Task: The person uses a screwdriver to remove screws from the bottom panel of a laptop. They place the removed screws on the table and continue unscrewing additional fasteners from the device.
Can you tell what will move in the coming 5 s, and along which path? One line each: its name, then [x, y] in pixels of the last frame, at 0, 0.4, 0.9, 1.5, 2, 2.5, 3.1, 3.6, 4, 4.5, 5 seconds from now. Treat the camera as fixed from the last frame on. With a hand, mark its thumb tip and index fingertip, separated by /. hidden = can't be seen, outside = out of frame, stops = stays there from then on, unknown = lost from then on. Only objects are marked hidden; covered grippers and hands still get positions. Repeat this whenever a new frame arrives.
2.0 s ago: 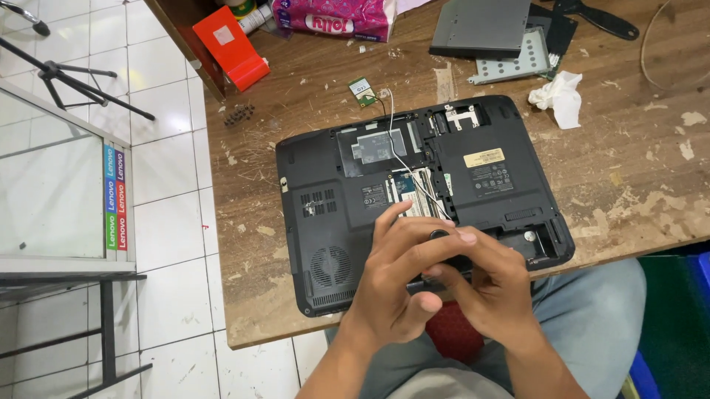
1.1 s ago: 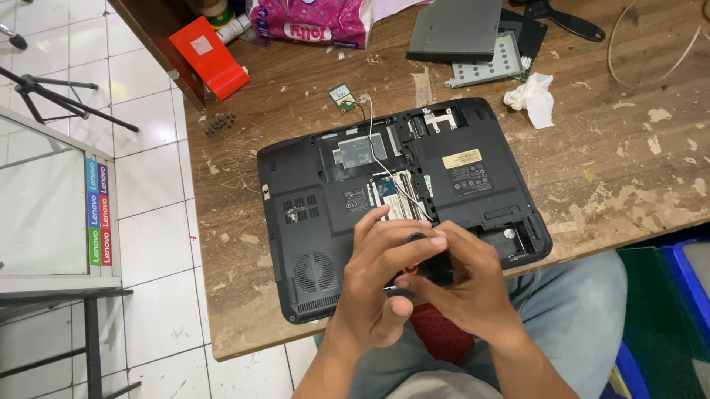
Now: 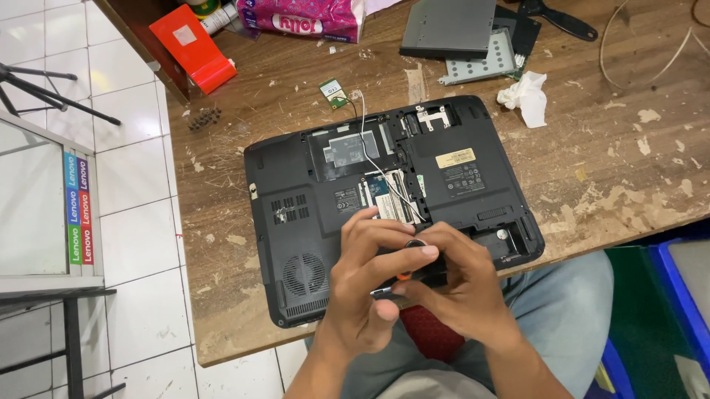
orange and black screwdriver: [408, 264] [408, 264] [415, 259] [429, 246] [416, 251] [419, 256] [430, 256] [425, 258] [421, 255] [419, 252] [424, 257]
left hand: [386, 305]/[429, 256] [385, 307]/[427, 240] [393, 308]/[433, 240] [362, 284]/[396, 224] [359, 284]/[399, 227] [406, 304]/[438, 250] [413, 302]/[434, 253] [410, 296]/[433, 250] [421, 284]/[440, 247] [420, 281]/[440, 251] [411, 300]/[442, 265]
right hand: [393, 283]/[411, 257] [401, 270]/[400, 255] [403, 265]/[414, 249] [423, 262]/[418, 237] [409, 267]/[410, 253] [407, 277]/[405, 248] [417, 266]/[418, 259] [411, 269]/[406, 256] [414, 270]/[415, 254] [422, 264]/[411, 255] [421, 271]/[423, 258]

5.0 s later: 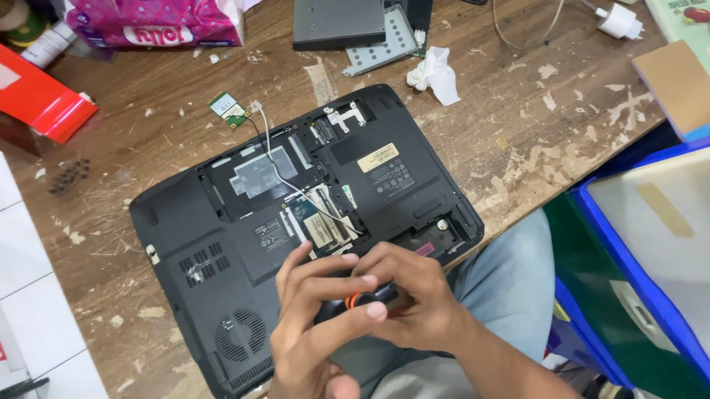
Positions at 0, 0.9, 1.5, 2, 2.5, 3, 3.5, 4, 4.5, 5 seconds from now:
orange and black screwdriver: [358, 301] [350, 294] [374, 275] [367, 271] [383, 275] [381, 286] [418, 249] [405, 261] [390, 277] [389, 272]
small black screw: hidden hidden hidden hidden hidden [325, 309] [358, 258] [350, 245] [338, 257] [331, 280]
left hand: [343, 388]/[379, 309] [310, 398]/[324, 289] [224, 379]/[277, 289] [220, 372]/[282, 292] [252, 351]/[309, 296] [273, 346]/[321, 296] [292, 341]/[323, 295] [362, 301]/[349, 292] [348, 298]/[347, 297] [340, 302]/[340, 295]
right hand: [360, 315]/[362, 292] [356, 305]/[343, 295] [366, 292]/[367, 272] [360, 291]/[365, 276] [386, 283]/[384, 247] [397, 284]/[373, 278] [444, 235]/[427, 235] [430, 260]/[418, 252] [415, 280]/[404, 273] [417, 277]/[405, 267]

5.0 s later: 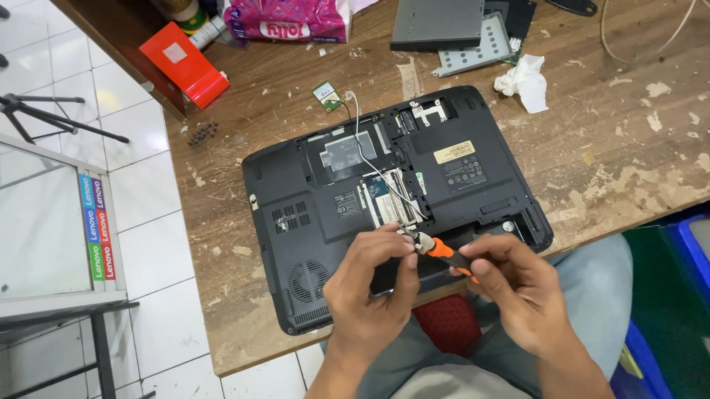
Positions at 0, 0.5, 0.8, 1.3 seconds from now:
orange and black screwdriver: [450, 256] [551, 154] [539, 133] [537, 143]
small black screw: [406, 236] [392, 241] [386, 244] hidden
left hand: [411, 256]/[411, 251] [384, 249]/[387, 246] [380, 249]/[384, 247] [376, 239]/[382, 237]
right hand: [478, 265]/[467, 255] [576, 162]/[572, 156] [565, 137]/[556, 137] [552, 148]/[546, 144]

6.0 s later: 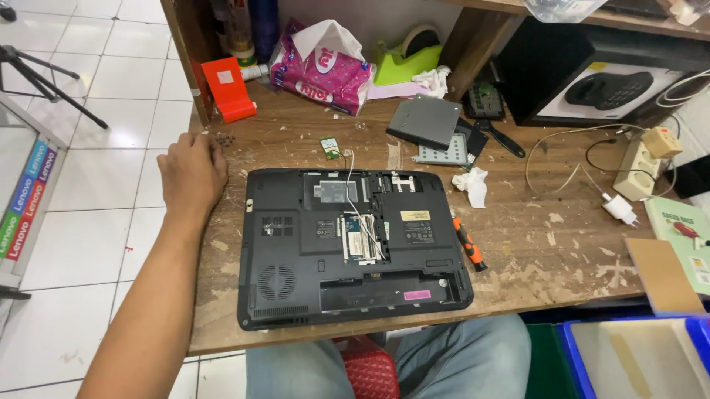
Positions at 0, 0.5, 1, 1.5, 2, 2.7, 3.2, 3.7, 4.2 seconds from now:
orange and black screwdriver: [469, 246] [469, 246] [469, 246] [469, 246] [472, 239] [513, 268] [497, 300] [449, 298] [425, 287]
left hand: [216, 154]/[212, 153] [213, 156]/[208, 152] [213, 156]/[205, 147] [197, 141]/[193, 132] [361, 253]/[357, 240] [381, 273]/[373, 266] [283, 265]/[291, 264] [264, 269]/[277, 270] [260, 277]/[276, 279]

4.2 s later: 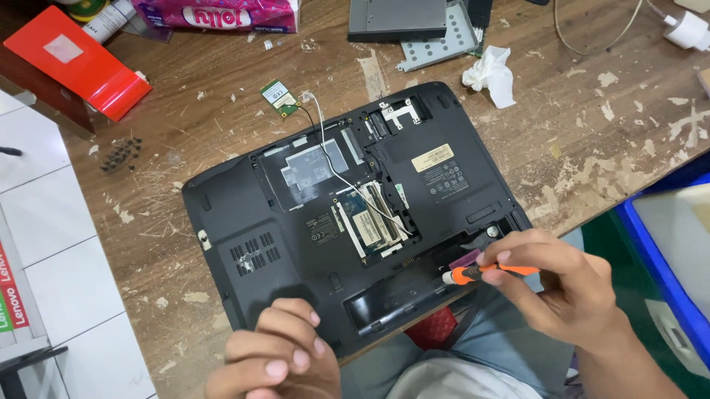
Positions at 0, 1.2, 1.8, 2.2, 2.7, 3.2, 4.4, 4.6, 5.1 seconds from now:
orange and black screwdriver: [488, 270] [470, 284] [446, 289] [445, 288] [452, 289] [451, 287] [526, 121] [582, 158] [582, 158]
black laptop: [355, 219] [355, 219] [355, 219] [355, 219] [355, 219] [355, 219] [355, 219] [370, 226] [363, 212]
left hand: [255, 396]/[281, 373] [305, 369]/[301, 398] outside outside outside/[327, 362] outside/[337, 361] [224, 244]/[189, 233] [220, 240]/[219, 227] [202, 237]/[190, 216]
right hand: [490, 274]/[507, 256] [455, 306]/[505, 303] [459, 303]/[486, 305] [465, 305]/[471, 298] [477, 309]/[479, 301] [496, 307]/[462, 297] [497, 131]/[497, 126] [454, 139]/[453, 137] [469, 116]/[476, 111]

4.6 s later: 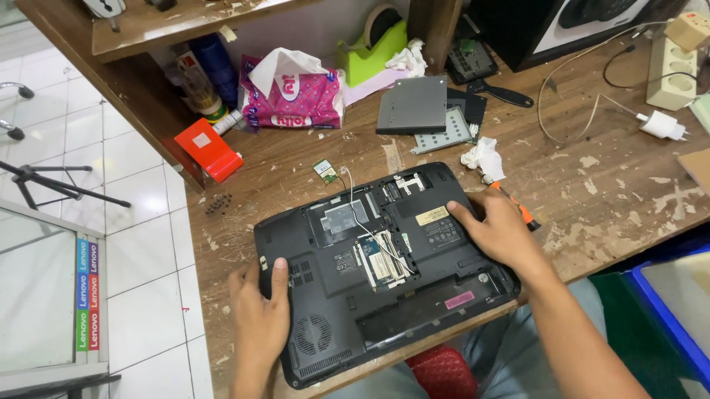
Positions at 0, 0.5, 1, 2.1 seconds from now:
black laptop: [384, 266] [378, 254] [374, 250] [382, 256]
left hand: [277, 262]/[275, 258] [267, 256]/[259, 247] [267, 251]/[241, 248] [268, 218]/[257, 235]
right hand: [449, 204]/[453, 203] [457, 187]/[469, 184] [459, 180]/[470, 177] [431, 175]/[448, 171]

